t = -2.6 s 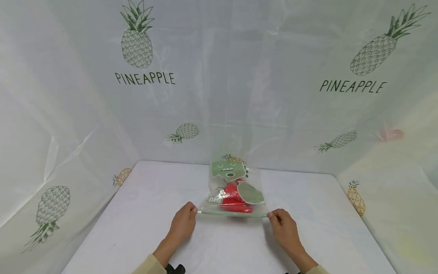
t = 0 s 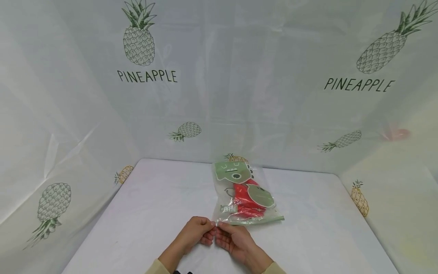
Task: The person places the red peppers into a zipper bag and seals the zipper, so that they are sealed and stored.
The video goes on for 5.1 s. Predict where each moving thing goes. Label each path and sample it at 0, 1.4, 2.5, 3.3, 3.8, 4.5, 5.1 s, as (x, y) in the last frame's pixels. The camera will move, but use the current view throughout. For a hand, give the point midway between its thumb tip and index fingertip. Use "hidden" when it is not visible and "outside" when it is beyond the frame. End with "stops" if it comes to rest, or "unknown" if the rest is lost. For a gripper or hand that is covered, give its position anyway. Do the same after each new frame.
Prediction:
left hand: (217, 231) (214, 229) (212, 228) (209, 226) (209, 226) (208, 224) (204, 220)
right hand: (217, 228) (223, 228) (228, 227) (237, 226) (242, 226) (255, 226) (274, 226)

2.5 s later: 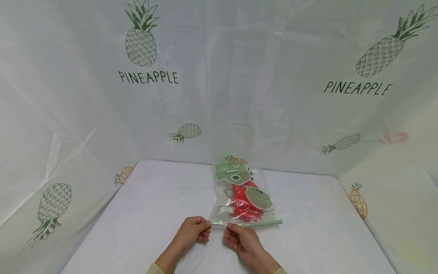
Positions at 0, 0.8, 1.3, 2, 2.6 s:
left hand: (212, 229) (209, 227) (209, 227) (208, 225) (204, 222)
right hand: (227, 229) (237, 228) (241, 228) (255, 227) (274, 228)

